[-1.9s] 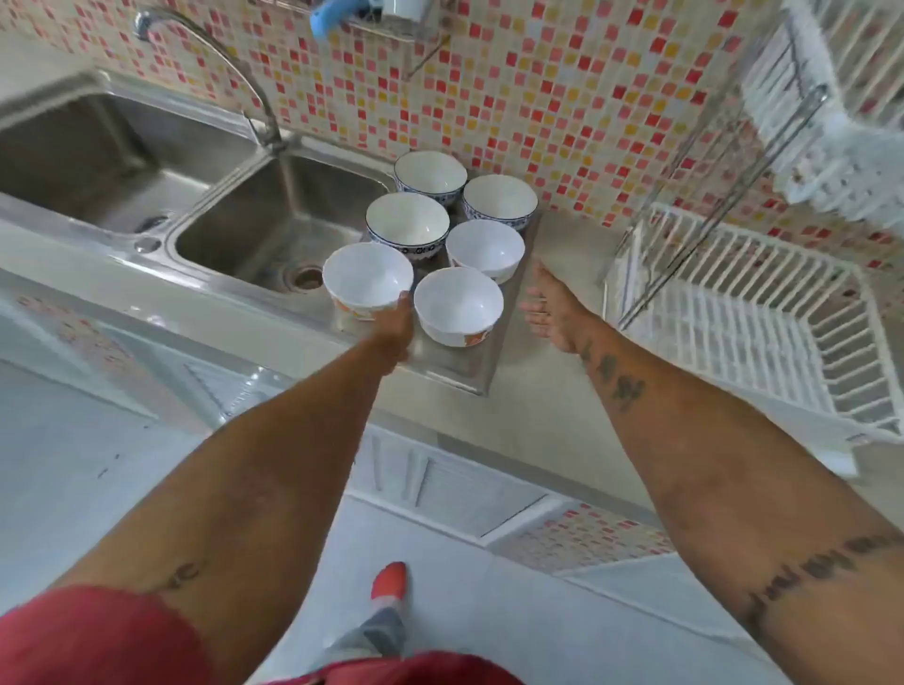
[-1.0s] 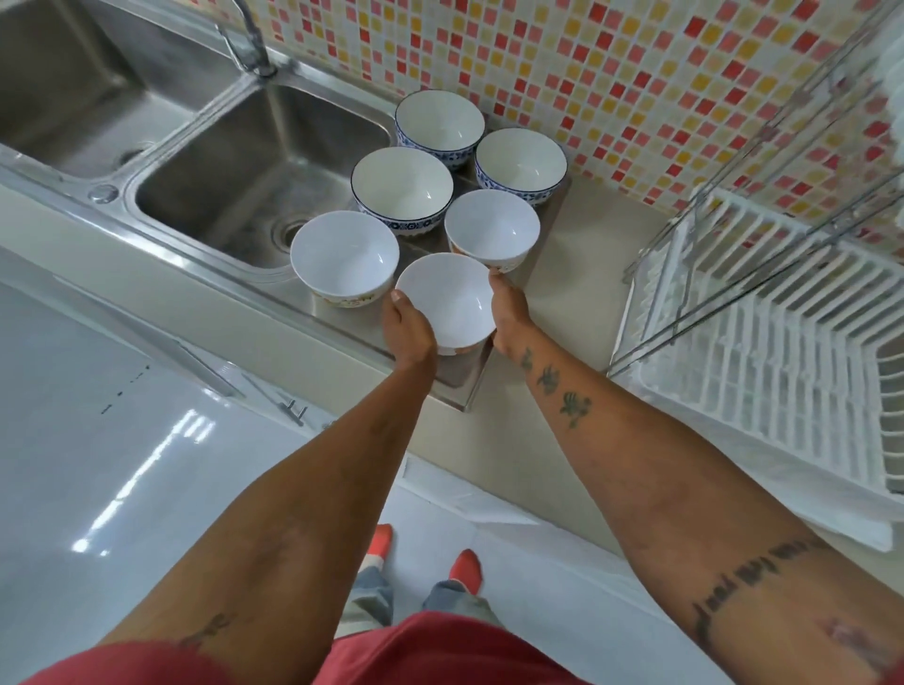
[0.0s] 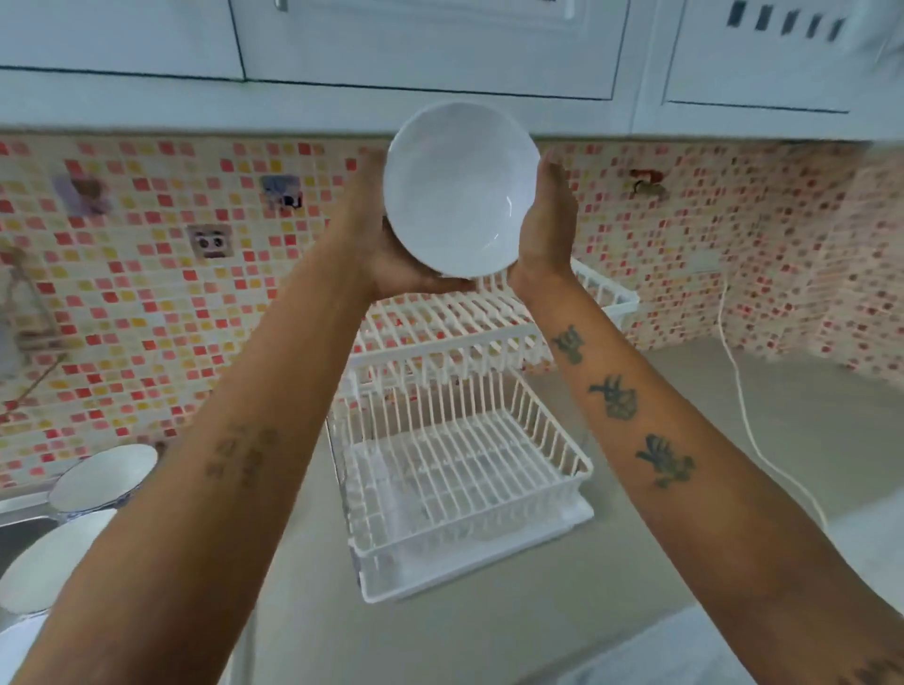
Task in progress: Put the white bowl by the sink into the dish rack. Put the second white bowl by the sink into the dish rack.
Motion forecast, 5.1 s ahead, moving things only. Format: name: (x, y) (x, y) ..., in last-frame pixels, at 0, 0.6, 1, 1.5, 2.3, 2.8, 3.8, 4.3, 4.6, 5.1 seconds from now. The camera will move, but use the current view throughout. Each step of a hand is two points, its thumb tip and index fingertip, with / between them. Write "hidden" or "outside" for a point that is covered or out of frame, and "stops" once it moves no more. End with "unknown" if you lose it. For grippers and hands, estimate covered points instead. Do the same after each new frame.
white bowl with colorful print: (462, 188) (540, 244) (537, 266) (535, 297) hidden hidden hidden (524, 307) stops
white bowl with colorful print: (14, 647) (14, 647) (14, 647) (14, 647) (14, 647) (14, 647) (28, 605) (203, 286) (432, 212) (528, 247)
left hand: (432, 154)/(458, 188) (567, 271)/(515, 236) (558, 302)/(517, 255) (540, 327)/(517, 283) outside outside outside unknown
right hand: (535, 166)/(509, 163) (553, 208)/(545, 245) (551, 238)/(551, 241) (537, 274)/(535, 267) outside (21, 620)/(49, 606) (77, 567)/(61, 546) (240, 227)/(224, 213) (467, 159)/(460, 156) (539, 212)/(537, 219)

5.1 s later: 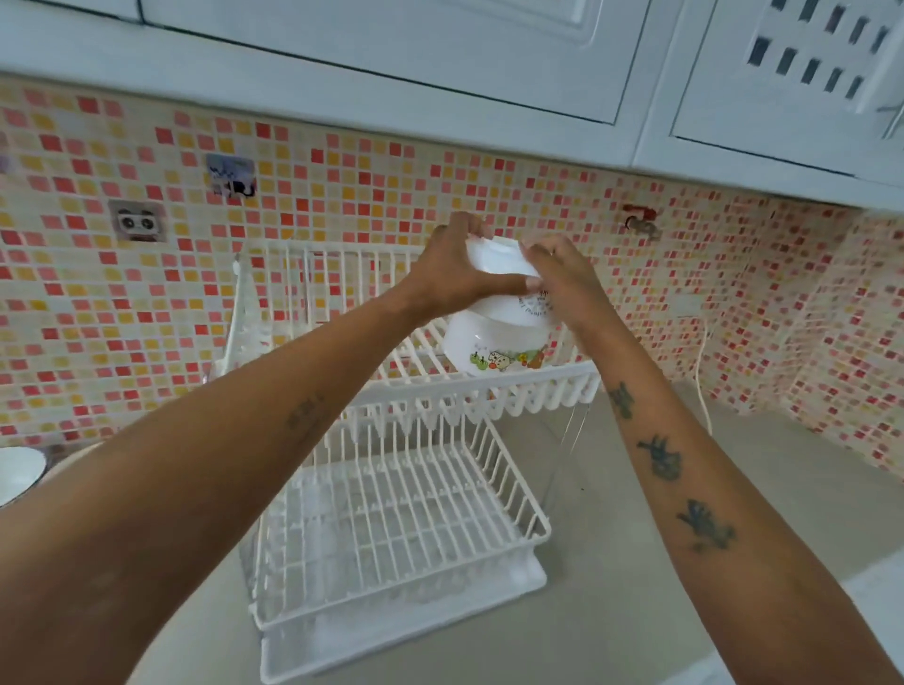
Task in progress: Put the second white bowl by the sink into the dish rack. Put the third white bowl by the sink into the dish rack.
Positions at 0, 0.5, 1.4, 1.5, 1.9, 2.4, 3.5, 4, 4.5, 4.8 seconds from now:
white bowl with colorful print: (506, 278) (502, 304) (477, 336) stops
white bowl with colorful print: (58, 571) (58, 571) (58, 571) (58, 571) (58, 571) (58, 571) (47, 546) outside (461, 212) (509, 267)
left hand: (538, 282)/(490, 241) (521, 312)/(484, 273) (448, 257)/(416, 251) (378, 240)/(358, 254) outside outside outside/(16, 568) unknown
right hand: (522, 242)/(519, 248) (510, 270)/(514, 262) (474, 273)/(486, 249) (428, 261)/(435, 239) (8, 258)/outside (51, 515)/(85, 514) (107, 525)/(113, 513) (62, 250)/(48, 161) (535, 199)/(514, 188) (551, 226)/(535, 241)

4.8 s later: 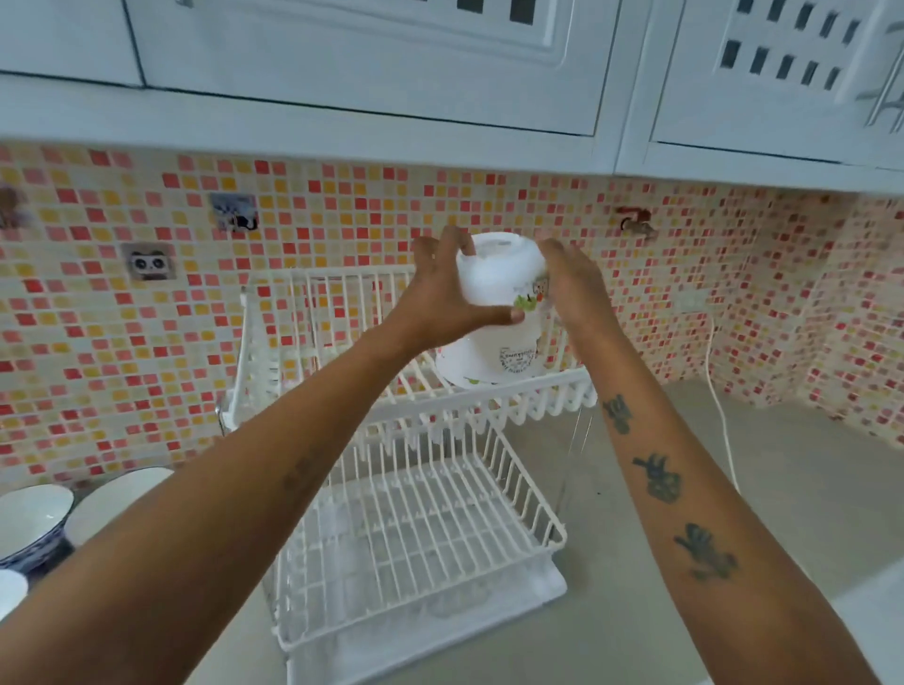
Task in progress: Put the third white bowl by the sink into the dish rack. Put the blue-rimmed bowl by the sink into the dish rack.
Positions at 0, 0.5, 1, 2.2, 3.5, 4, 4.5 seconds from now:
white bowl with colorful print: (501, 280) (507, 323) (504, 329) hidden hidden (455, 337) (455, 337)
blue-rimmed patterned bowl: (10, 590) (10, 590) (10, 590) (10, 590) outside (19, 321) (329, 269)
left hand: (519, 314)/(470, 251) (522, 362)/(476, 288) (518, 366)/(475, 299) outside outside unknown
right hand: (538, 237)/(525, 253) (522, 294)/(530, 286) (525, 298)/(527, 292) outside (15, 602)/(24, 585) (81, 317)/(48, 274) (393, 220)/(351, 240)

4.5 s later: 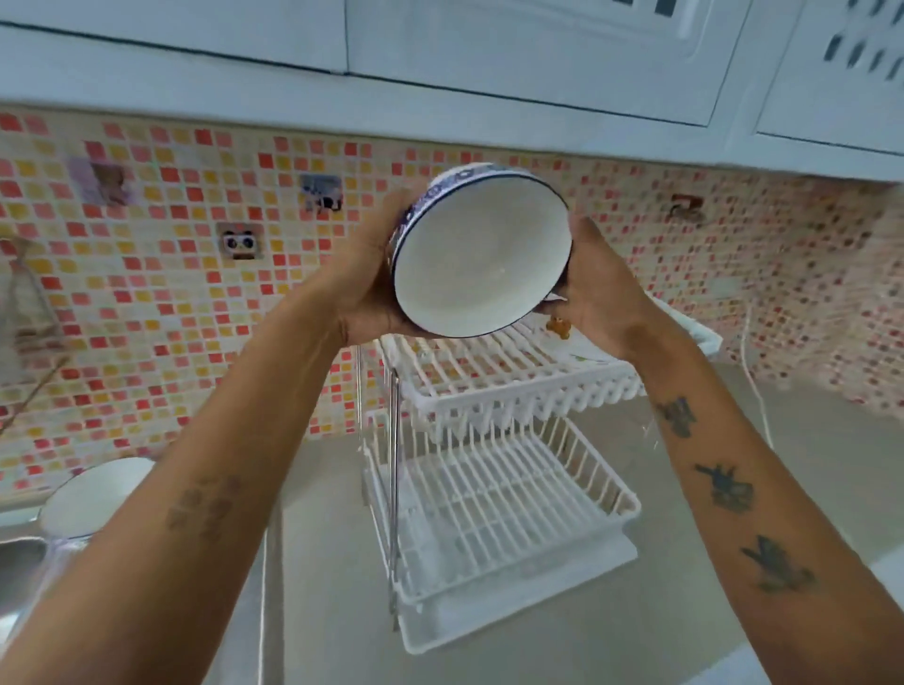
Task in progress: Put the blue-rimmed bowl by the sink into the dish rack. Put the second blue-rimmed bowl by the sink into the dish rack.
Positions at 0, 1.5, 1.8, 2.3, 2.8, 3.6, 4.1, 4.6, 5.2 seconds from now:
blue-rimmed patterned bowl: (480, 251) (478, 366) stops
blue-rimmed patterned bowl: (211, 482) (211, 482) (211, 482) (211, 482) (215, 481) (211, 466) (78, 324) (458, 238) (472, 300)
left hand: (414, 192)/(463, 234) (439, 293)/(415, 299) (199, 336)/(212, 359) (115, 483)/(127, 518) (182, 502)/(187, 515) (177, 513)/(188, 480) unknown
right hand: (571, 206)/(519, 225) (435, 275)/(430, 236) (190, 284)/(174, 246) (188, 439)/(211, 441) (231, 479)/(255, 470) (251, 467)/(248, 444) (202, 300)/(179, 231) (583, 164)/(536, 185) (513, 260)/(501, 277)

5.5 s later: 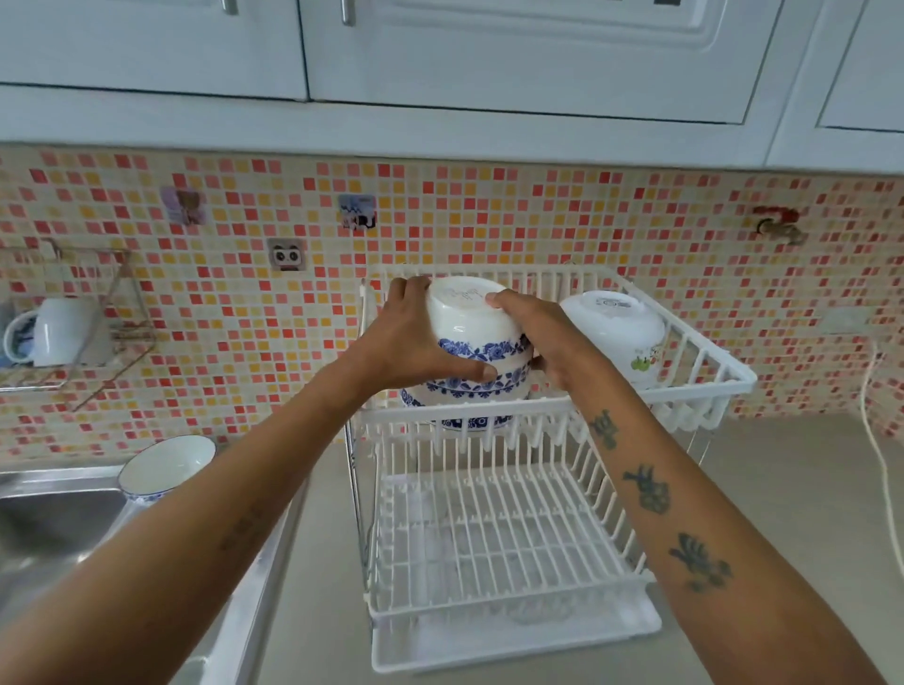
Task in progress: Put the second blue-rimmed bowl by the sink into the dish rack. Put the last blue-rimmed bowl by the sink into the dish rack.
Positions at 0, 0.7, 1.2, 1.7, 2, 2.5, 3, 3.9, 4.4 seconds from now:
blue-rimmed patterned bowl: (475, 332) (477, 349) (468, 351) stops
blue-rimmed patterned bowl: (167, 469) (167, 469) (167, 469) (167, 469) (167, 469) (167, 469) (167, 467) (72, 321) (400, 236)
left hand: (488, 373)/(439, 280) (488, 398)/(434, 304) (420, 271)/(393, 262) (98, 357)/(137, 385) (28, 459)/(46, 488) (108, 464)/(115, 487) (143, 493)/(146, 479) unknown
right hand: (484, 295)/(485, 305) (479, 316)/(487, 325) (484, 289)/(486, 275) (104, 328)/(94, 328) (135, 428)/(137, 435) (166, 462)/(208, 465) (195, 478)/(207, 459) (199, 323)/(149, 252) (482, 204)/(462, 201)

